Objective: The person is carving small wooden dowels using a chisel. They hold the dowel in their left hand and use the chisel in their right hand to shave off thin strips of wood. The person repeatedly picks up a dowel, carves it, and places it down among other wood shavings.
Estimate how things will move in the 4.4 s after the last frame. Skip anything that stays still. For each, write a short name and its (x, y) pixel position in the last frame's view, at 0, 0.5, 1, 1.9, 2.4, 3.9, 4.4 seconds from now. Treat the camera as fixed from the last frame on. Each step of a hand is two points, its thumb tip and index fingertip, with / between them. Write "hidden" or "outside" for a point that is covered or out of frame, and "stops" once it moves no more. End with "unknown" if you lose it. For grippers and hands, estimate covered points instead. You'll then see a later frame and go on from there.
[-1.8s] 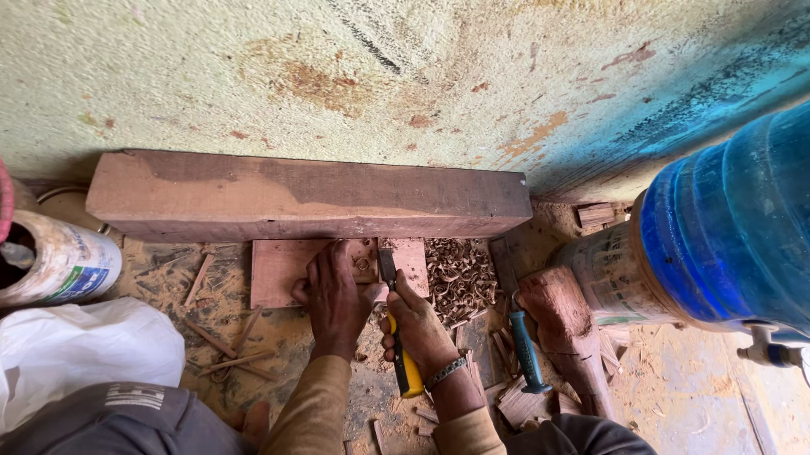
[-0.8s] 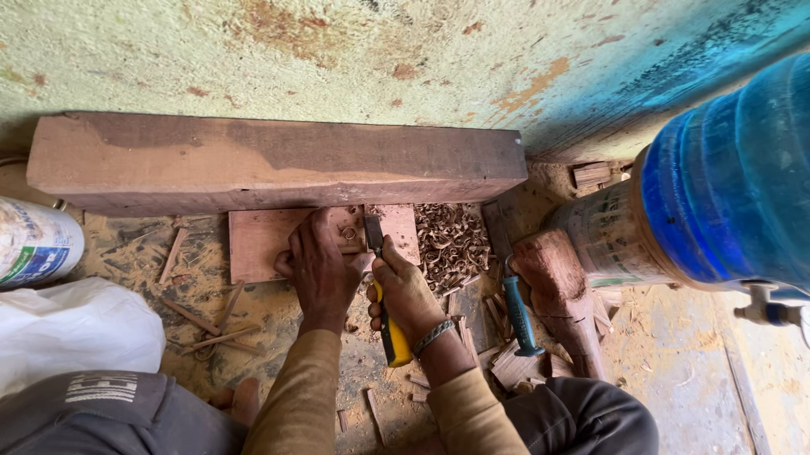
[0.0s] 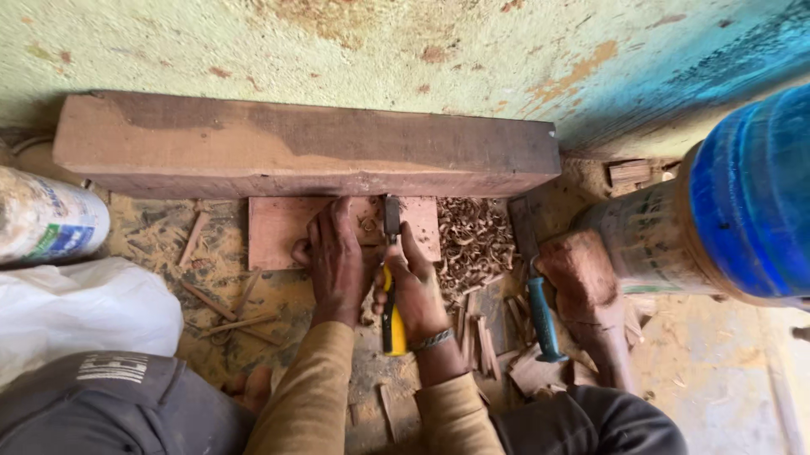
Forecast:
chisel with yellow and black handle: (392, 274) (396, 315) (392, 312) (394, 273) (435, 316) (466, 349) (460, 345)
small wooden dowel: (383, 221) (386, 213) (386, 212) (381, 214) (378, 211) (374, 173) (366, 231)
left hand: (353, 225)/(344, 183) (393, 241)/(342, 188) (381, 232)/(344, 180) (392, 246)/(342, 190) (389, 246)/(351, 190) (383, 196)/(380, 186) (390, 251)/(413, 230)
right hand: (392, 254)/(387, 235) (391, 293)/(409, 259) (393, 287)/(403, 257) (393, 239)/(379, 231) (432, 300)/(445, 264) (469, 331)/(484, 283) (457, 331)/(475, 285)

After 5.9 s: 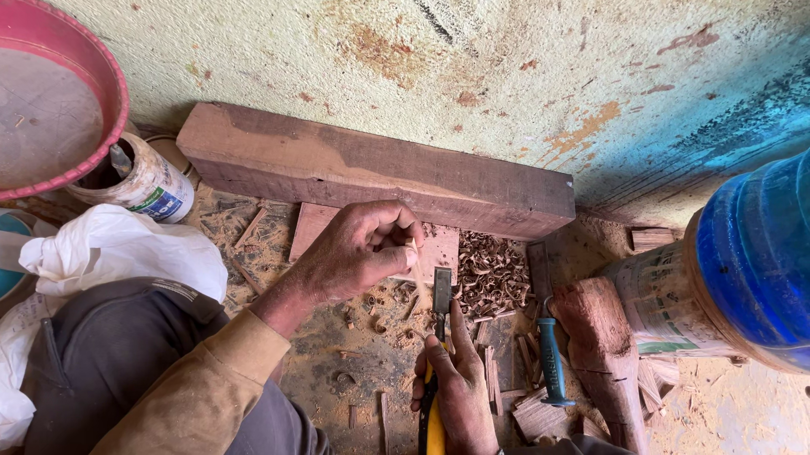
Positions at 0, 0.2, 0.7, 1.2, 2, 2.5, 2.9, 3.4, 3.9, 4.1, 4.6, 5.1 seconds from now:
chisel with yellow and black handle: (437, 355) (434, 354) (436, 355) (451, 347) (552, 346) (535, 342) (520, 338) (510, 336) (503, 337) (502, 338) (496, 339) (492, 337)
small wooden dowel: (416, 273) (411, 277) (342, 286) (279, 293) stops
small wooden dowel: hidden hidden hidden hidden hidden (457, 316) (463, 296) (462, 303) (463, 292) (459, 292) (461, 296) (461, 306)
left hand: (412, 258)/(415, 252) (410, 252)/(417, 244) (319, 246)/(314, 221) (327, 204)/(311, 198) (401, 421)/(406, 416) (458, 347)/(478, 320) (462, 308)/(477, 290) (458, 288)/(480, 276) (460, 272)/(471, 261) (456, 274)/(463, 263) (461, 279)/(466, 269) (466, 295)/(460, 285)
right hand: (430, 334)/(456, 308) (428, 335)/(455, 308) (431, 335)/(456, 306) (437, 346)/(454, 314) (534, 363)/(529, 343) (524, 357)/(512, 339) (511, 352)/(497, 334) (500, 350)/(486, 334) (494, 350)/(479, 336) (490, 351)/(478, 336) (486, 353)/(474, 340) (482, 350)/(469, 337)

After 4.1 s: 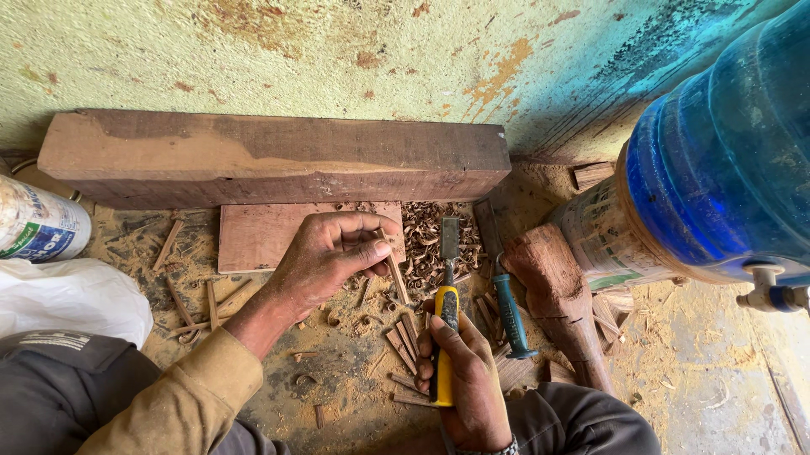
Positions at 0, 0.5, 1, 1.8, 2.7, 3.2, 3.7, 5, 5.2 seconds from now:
chisel with yellow and black handle: (447, 302) (442, 305) (438, 303) (433, 304) (418, 306) (426, 303) (417, 304) (425, 301) (433, 301)
small wooden dowel: (394, 265) (396, 269) (398, 280) (398, 252) (411, 260) (412, 256) (399, 256) (369, 248) (365, 236)
left hand: (386, 248)/(394, 234) (391, 252)/(397, 240) (400, 267)/(394, 258) (385, 254)/(386, 242) (397, 269)/(398, 266) (399, 279)/(390, 286) (397, 282)/(389, 284) (368, 246)/(378, 241) (359, 232)/(366, 225)
right hand: (436, 318)/(425, 305) (432, 321)/(422, 310) (428, 319)/(416, 308) (423, 322)/(412, 310) (404, 326)/(400, 314) (414, 323)/(406, 310) (402, 326)/(401, 314) (409, 324)/(407, 308) (417, 323)/(414, 305)

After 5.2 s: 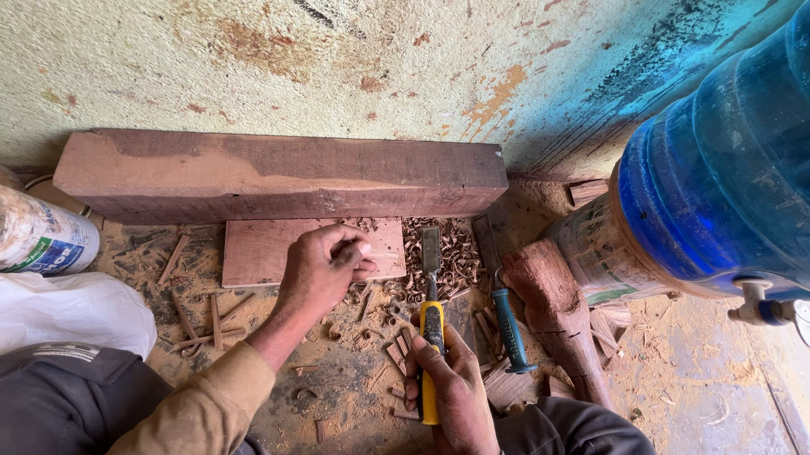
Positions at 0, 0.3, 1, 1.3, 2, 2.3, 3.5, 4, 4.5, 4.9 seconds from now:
chisel with yellow and black handle: (432, 316) (427, 316) (426, 318) (424, 319) (423, 320) (422, 320) (390, 317) (393, 318) (393, 320) (381, 327)
small wooden dowel: (366, 253) (372, 252) (349, 231) (347, 225) (350, 223) (345, 237) (346, 235) (345, 232) (352, 236) (357, 237)
left hand: (360, 248)/(366, 242) (362, 236)/(367, 242) (333, 233)/(338, 233) (330, 229)/(335, 231) (336, 248)/(338, 240) (337, 248)/(329, 245) (352, 259)/(342, 237) (342, 247)/(332, 241) (361, 262)/(336, 232) (361, 268)/(324, 221)
right hand: (416, 339)/(413, 320) (414, 339)/(409, 322) (413, 339)/(408, 328) (411, 338)/(406, 327) (410, 340)/(405, 328) (409, 340)/(405, 329) (386, 337)/(387, 324) (391, 335)/(394, 324) (389, 339)/(396, 323) (376, 349)/(393, 319)

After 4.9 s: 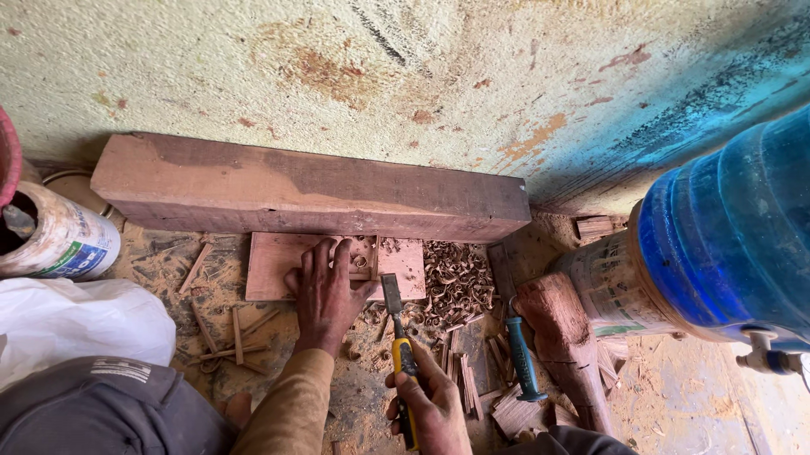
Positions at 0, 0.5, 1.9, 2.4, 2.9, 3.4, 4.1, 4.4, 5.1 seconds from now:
chisel with yellow and black handle: (401, 351) (383, 352) (376, 331) (369, 321) (375, 325) (372, 320) (373, 309) (407, 312) (392, 356)
left hand: (379, 289)/(345, 241) (373, 288)/(342, 236) (362, 287)/(335, 237) (374, 278)/(333, 232) (366, 284)/(334, 234) (379, 280)/(331, 234) (375, 282)/(334, 237) (365, 276)/(361, 264) (369, 285)/(360, 279)
right hand: (399, 374)/(410, 343) (378, 371)/(400, 338) (370, 345)/(385, 309) (361, 333)/(378, 301) (369, 336)/(386, 307) (369, 334)/(382, 302) (371, 311)/(388, 282) (407, 317)/(423, 290) (390, 361)/(402, 331)

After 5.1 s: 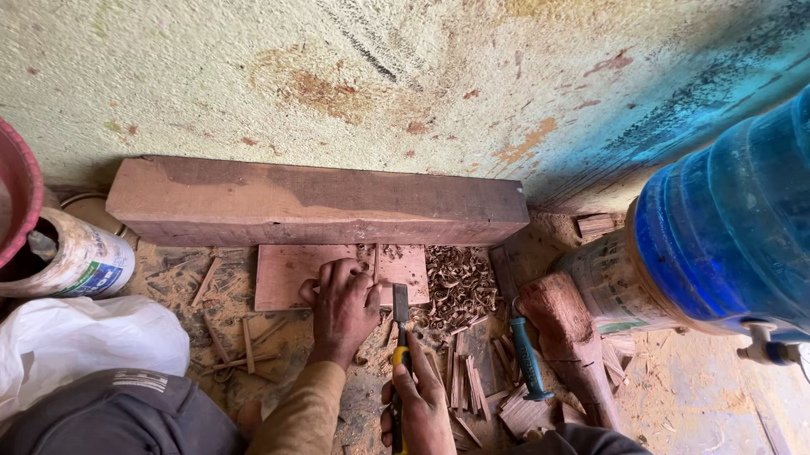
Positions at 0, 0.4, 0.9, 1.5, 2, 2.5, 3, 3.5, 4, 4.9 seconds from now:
chisel with yellow and black handle: (401, 360) (386, 360) (387, 336) (390, 314) (421, 331) (390, 363) (380, 363) (391, 331) (388, 360) (382, 326)
left hand: (378, 292)/(368, 286) (376, 290)/(348, 253) (376, 294)/(340, 251) (383, 294)/(350, 249) (379, 291)/(370, 277) (380, 296)/(341, 252) stops
right hand: (399, 365)/(410, 336) (386, 369)/(395, 337) (386, 333)/(393, 306) (388, 314)/(397, 288) (423, 334)/(432, 305) (387, 369)/(398, 338) (378, 367)/(390, 340) (387, 331)/(399, 304) (384, 361)/(394, 334) (380, 328)/(389, 299)

